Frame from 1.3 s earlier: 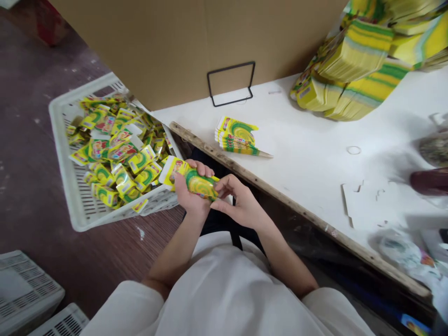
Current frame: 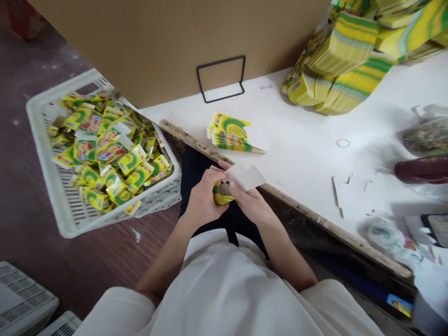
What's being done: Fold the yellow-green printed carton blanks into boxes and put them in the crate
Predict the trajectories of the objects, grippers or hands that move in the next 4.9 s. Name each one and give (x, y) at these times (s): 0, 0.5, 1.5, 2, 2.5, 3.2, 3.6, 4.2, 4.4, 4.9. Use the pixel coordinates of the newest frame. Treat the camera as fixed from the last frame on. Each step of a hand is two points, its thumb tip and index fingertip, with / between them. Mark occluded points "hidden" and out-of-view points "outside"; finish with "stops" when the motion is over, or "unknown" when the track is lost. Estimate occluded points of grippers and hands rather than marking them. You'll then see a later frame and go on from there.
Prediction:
yellow-green printed carton: (227, 187) (222, 179) (122, 161) stops
yellow-green printed carton: (231, 126) (231, 126) (234, 125) (183, 179) (198, 177) (201, 176) (198, 178) (221, 179) (226, 182) (225, 177)
left hand: (228, 200)/(228, 177) (222, 192)/(219, 169) (203, 172)/(205, 164) (181, 176)/(195, 167) (191, 177)/(200, 160) (209, 179)/(208, 171) (185, 169)/(193, 179) (230, 197)/(219, 167) (236, 197)/(223, 164) (226, 193)/(221, 165)
right hand: (227, 186)/(215, 165) (228, 185)/(219, 172) (238, 138)/(244, 134) (205, 196)/(212, 192) (212, 190)/(217, 187) (214, 187)/(217, 178) (205, 195)/(207, 191) (226, 188)/(224, 168) (234, 176)/(230, 156) (233, 178)/(230, 153)

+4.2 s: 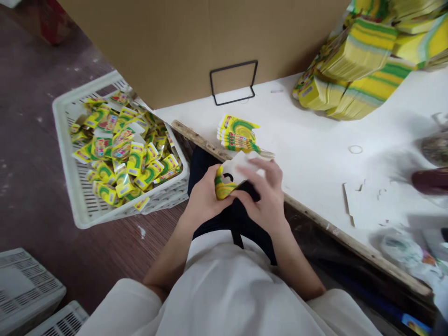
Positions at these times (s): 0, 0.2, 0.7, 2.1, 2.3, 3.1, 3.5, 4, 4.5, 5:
yellow-green printed carton: (230, 178) (235, 181) (233, 176) (107, 182) stops
yellow-green printed carton: (241, 129) (241, 129) (241, 129) (239, 129) (201, 173) (222, 170) (230, 186) (232, 184) (228, 182) (199, 170)
left hand: (236, 197)/(227, 167) (243, 197)/(230, 164) (232, 193)/(228, 165) (212, 173)/(214, 162) (195, 180)/(207, 161) unknown
right hand: (234, 187)/(233, 168) (242, 176)/(238, 156) (240, 179)/(239, 153) (245, 143)/(253, 139) (221, 181)/(227, 175) (240, 178)/(233, 179) (241, 185)/(248, 159) (234, 191)/(225, 159) (232, 191)/(220, 178) (233, 183)/(239, 154)

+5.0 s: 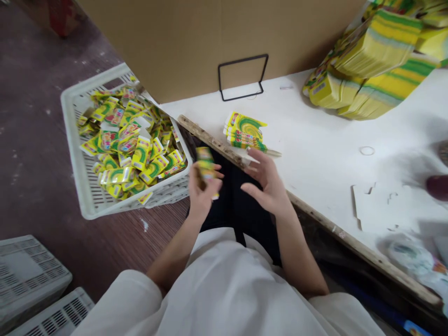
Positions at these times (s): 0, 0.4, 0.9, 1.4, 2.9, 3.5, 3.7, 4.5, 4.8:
yellow-green printed carton: (206, 167) (149, 172) stops
yellow-green printed carton: (247, 125) (249, 126) (202, 175) (213, 181) (239, 184) (234, 185) (239, 190) (138, 158) (138, 158)
yellow-green printed carton: hidden hidden (246, 126) (246, 126) (246, 126) (246, 126) (246, 126) (245, 128) (252, 133)
left hand: (214, 181)/(210, 165) (200, 166)/(209, 162) (200, 179)/(215, 165) (207, 175)/(216, 176) (246, 198)/(237, 168) (236, 201)/(233, 163) (238, 204)/(238, 163) (213, 168)/(188, 147) (232, 182)/(213, 150)
right hand: (238, 181)/(246, 152) (249, 137)/(258, 135) (218, 192)/(229, 183) (216, 201)/(222, 186) (235, 191)/(232, 159) (236, 195)/(226, 185) (239, 203)/(233, 197) (247, 144)/(259, 141) (248, 152)/(262, 150)

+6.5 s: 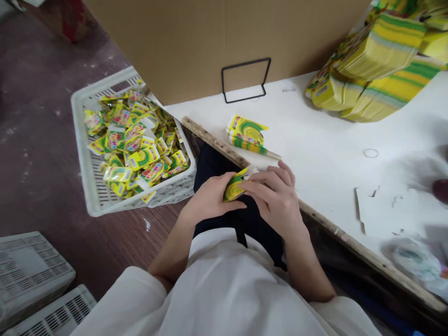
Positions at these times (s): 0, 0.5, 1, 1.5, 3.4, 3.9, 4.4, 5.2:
yellow-green printed carton: (238, 184) (249, 182) (242, 179) (241, 181) (121, 162) stops
yellow-green printed carton: (249, 129) (249, 129) (249, 129) (249, 129) (210, 171) (209, 173) (223, 169) (239, 180)
left hand: (247, 208)/(242, 175) (259, 203)/(248, 167) (253, 197)/(244, 178) (241, 197)/(241, 174) (202, 172)/(220, 160) (202, 170)/(216, 167) (212, 168)/(221, 163) (250, 202)/(247, 166)
right hand: (249, 187)/(237, 182) (258, 171)/(259, 151) (239, 190)/(236, 162) (248, 191)/(238, 179) (222, 191)/(232, 180) (209, 208)/(224, 192) (230, 182)/(236, 174) (246, 188)/(229, 196)

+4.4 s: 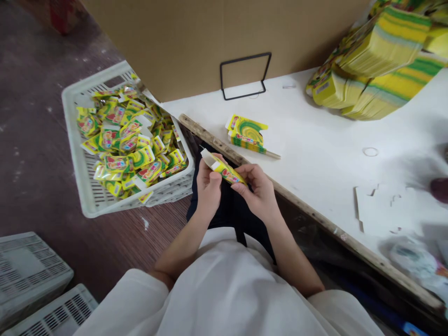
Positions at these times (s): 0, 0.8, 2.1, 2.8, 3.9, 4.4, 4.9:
yellow-green printed carton: (224, 170) (240, 180) (248, 187) (244, 184) (235, 180) (238, 182) (243, 179)
left hand: (212, 169)/(222, 163) (251, 203)/(249, 166) (248, 195)/(253, 171) (251, 198)/(238, 164) (243, 195)/(239, 171) (241, 195)/(241, 172) (244, 193)/(242, 167)
right hand: (231, 182)/(237, 174) (247, 189)/(230, 197) (255, 178)/(241, 161) (244, 196)/(243, 155) (242, 186)/(232, 180) (242, 192)/(230, 173) (243, 187)/(245, 157)

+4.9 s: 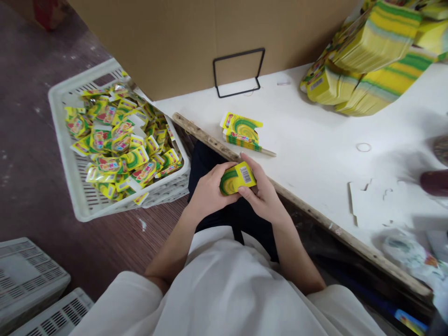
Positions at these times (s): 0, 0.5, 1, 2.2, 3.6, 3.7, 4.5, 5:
yellow-green printed carton: (237, 178) (184, 155) (126, 130) stops
yellow-green printed carton: (243, 126) (243, 126) (246, 125) (202, 173) (228, 166) (219, 173) (239, 178) (243, 183)
left hand: (239, 192)/(238, 166) (189, 161)/(181, 149) (203, 159)/(211, 157) (196, 168)/(210, 161) (194, 177)/(182, 149) unknown
right hand: (239, 186)/(240, 155) (243, 162)/(248, 138) (247, 139)/(257, 136) (216, 192)/(222, 186) (241, 174)/(237, 172) (238, 180)/(231, 180) (252, 172)/(281, 140) (246, 173)/(231, 159)

